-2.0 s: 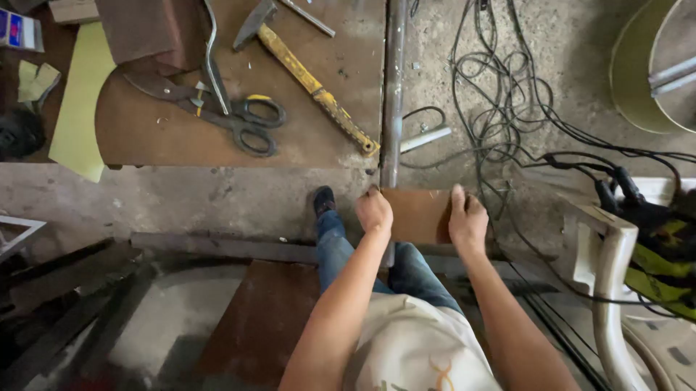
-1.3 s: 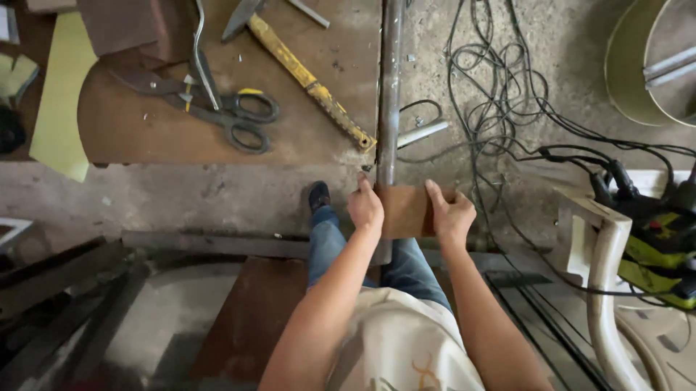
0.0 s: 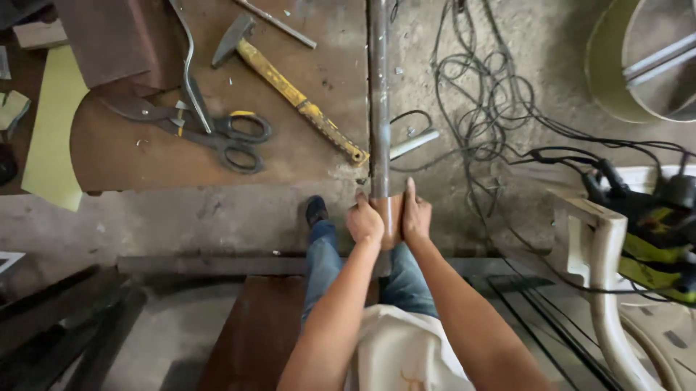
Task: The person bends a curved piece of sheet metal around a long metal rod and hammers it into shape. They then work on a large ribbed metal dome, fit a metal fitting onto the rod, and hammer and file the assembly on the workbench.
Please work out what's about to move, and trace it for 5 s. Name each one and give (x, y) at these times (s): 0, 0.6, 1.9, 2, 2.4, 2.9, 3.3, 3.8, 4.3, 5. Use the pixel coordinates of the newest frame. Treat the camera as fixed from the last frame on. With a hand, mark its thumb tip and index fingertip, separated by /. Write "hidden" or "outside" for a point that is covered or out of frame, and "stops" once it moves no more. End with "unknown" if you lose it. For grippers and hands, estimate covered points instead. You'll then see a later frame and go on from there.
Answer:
left hand: (357, 187)/(369, 205) (364, 190)/(373, 203) (364, 190)/(373, 201) (364, 192)/(373, 202) (362, 192)/(371, 206) (360, 190)/(371, 205) (368, 198)/(381, 204) (362, 201)/(377, 213) (364, 194)/(374, 206) (359, 188)/(379, 204)
right hand: (409, 182)/(405, 208) (390, 201)/(395, 189) (413, 189)/(402, 196) (409, 189)/(390, 193) (413, 186)/(388, 196) (423, 188)/(399, 192) (412, 183)/(411, 197) (411, 183)/(407, 196) (410, 186)/(406, 200) (396, 227)/(395, 211)

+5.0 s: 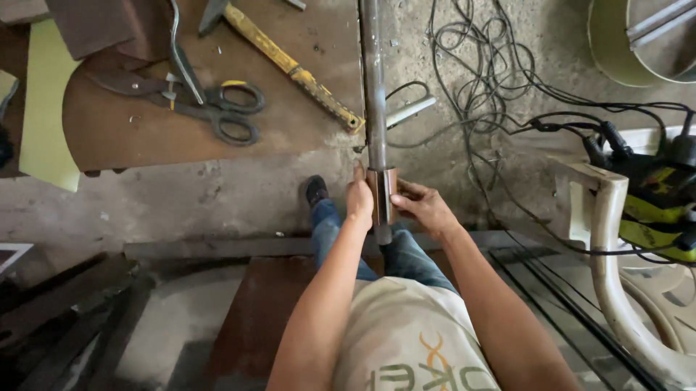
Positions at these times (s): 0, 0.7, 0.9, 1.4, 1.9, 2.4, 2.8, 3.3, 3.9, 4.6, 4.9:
brown sheet metal piece: (382, 197) (384, 194) (388, 195) (383, 201) (386, 215) (395, 278) (454, 221) (423, 231) (431, 248) (365, 231) (299, 238)
left hand: (356, 161)/(377, 178) (360, 166)/(375, 184) (369, 167)/(369, 177) (387, 191)/(385, 188) (388, 208)/(386, 203) (396, 283)/(382, 280) (423, 237)/(415, 214) (388, 250)/(388, 238) (429, 293)/(422, 267) (364, 256)/(359, 238) (295, 254)/(296, 240)
right hand: (394, 198)/(394, 184) (387, 202)/(387, 189) (386, 216)/(388, 194) (383, 222)/(388, 195) (382, 239)/(379, 209) (399, 302)/(396, 266) (430, 243)/(462, 210) (472, 258)/(464, 233) (467, 245)/(453, 239) (398, 219)/(386, 219) (322, 223)/(318, 227)

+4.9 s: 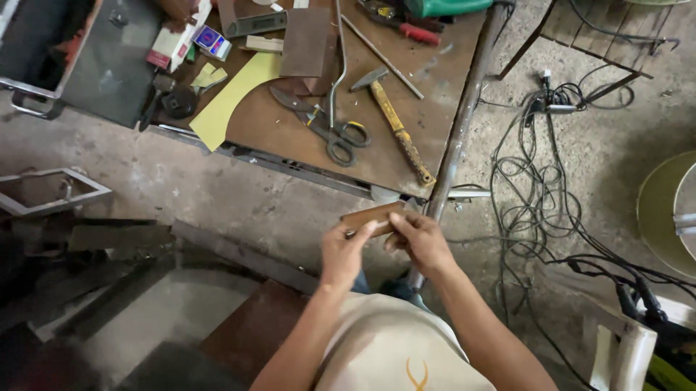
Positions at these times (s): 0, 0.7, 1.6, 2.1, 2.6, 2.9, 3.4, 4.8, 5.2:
brown sheet metal piece: (373, 219) (422, 311) (403, 324) (416, 310) (442, 263) (441, 247) (442, 240) (436, 232) (428, 204)
yellow-handled hammer: (396, 125) (396, 125) (396, 125) (396, 125) (396, 125) (396, 125) (396, 125) (409, 106) (492, 168)
left hand: (371, 225)/(371, 219) (414, 292)/(416, 289) (390, 331)/(399, 350) (395, 324)/(399, 335) (441, 264)/(431, 266) (454, 249)/(438, 237) (454, 244)/(437, 233) (449, 230)/(425, 222) (443, 208)/(417, 201)
right hand: (393, 216)/(386, 222) (431, 331)/(430, 325) (414, 304)/(419, 288) (429, 288)/(433, 274) (444, 247)/(444, 238) (441, 240)/(444, 236) (445, 229)/(445, 228) (424, 119)/(436, 111) (500, 195)/(505, 193)

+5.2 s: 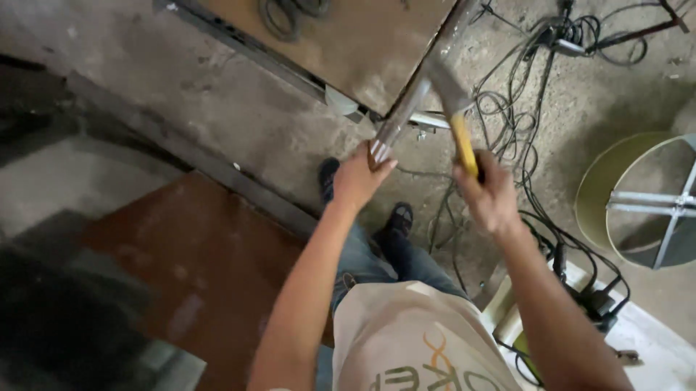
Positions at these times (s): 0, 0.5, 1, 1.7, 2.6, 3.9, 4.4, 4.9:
yellow-handled hammer: (461, 133) (430, 164) (420, 170) (414, 164) (402, 175) (432, 171) (428, 168) (437, 157)
left hand: (392, 164)/(367, 146) (389, 153)/(365, 144) (392, 155)/(367, 145) (380, 170)/(357, 143) (371, 167)/(357, 136) (401, 153)/(374, 142) (400, 159)/(370, 151) (400, 160)/(371, 151)
right hand: (455, 171)/(463, 168) (437, 195)/(452, 200) (427, 193)/(441, 193) (427, 191)/(441, 191) (424, 204)/(435, 200) (439, 201)/(454, 203) (437, 198)/(454, 197) (444, 192)/(458, 196)

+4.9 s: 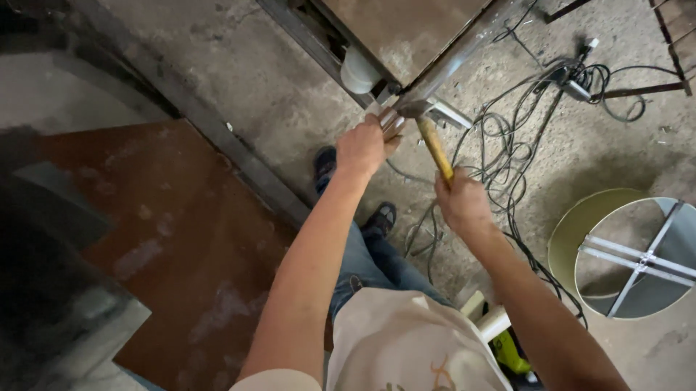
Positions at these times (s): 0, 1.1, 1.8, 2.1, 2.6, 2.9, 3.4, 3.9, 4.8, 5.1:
brown sheet metal piece: (389, 124) (380, 133) (382, 131) (383, 131) (381, 131) (381, 131) (376, 130) (384, 132) stops
yellow-handled hammer: (435, 148) (426, 151) (421, 158) (419, 160) (436, 166) (436, 163) (421, 156) (413, 170) (411, 172) (412, 163)
left hand: (400, 143)/(372, 128) (382, 146)/(376, 122) (386, 147)/(375, 120) (387, 151)/(371, 131) stops
right hand: (437, 182)/(449, 190) (431, 179)/(446, 181) (428, 189)/(443, 189) (428, 189)/(442, 189) (432, 180)/(445, 184) (428, 179)/(442, 183) (418, 187)/(436, 187) (425, 188)/(438, 183) (420, 197)/(435, 197) (421, 190)/(436, 191)

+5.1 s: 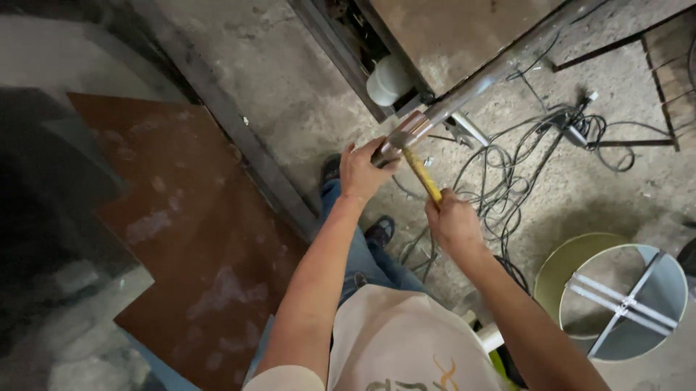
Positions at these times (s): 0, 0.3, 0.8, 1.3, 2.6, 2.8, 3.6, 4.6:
brown sheet metal piece: (401, 138) (399, 135) (404, 137) (406, 138) (402, 142) (394, 157) (381, 181) (398, 199)
yellow-handled hammer: (421, 174) (426, 177) (432, 180) (434, 170) (475, 84) (473, 59) (437, 134) (437, 134)
bent flat metal bar: hidden hidden hidden hidden hidden outside outside (387, 240)
left hand: (398, 160)/(386, 137) (397, 159)/(386, 138) (406, 157)/(393, 128) (405, 158)/(397, 132) (400, 145)/(404, 126) (399, 139)/(397, 134) (397, 183)/(393, 168) (422, 166)/(419, 197)
right hand: (428, 200)/(442, 203) (430, 198)/(442, 203) (430, 197)/(440, 198) (433, 189)/(449, 197) (470, 110)/(479, 108) (472, 91)/(484, 77) outside (343, 252)/(340, 265)

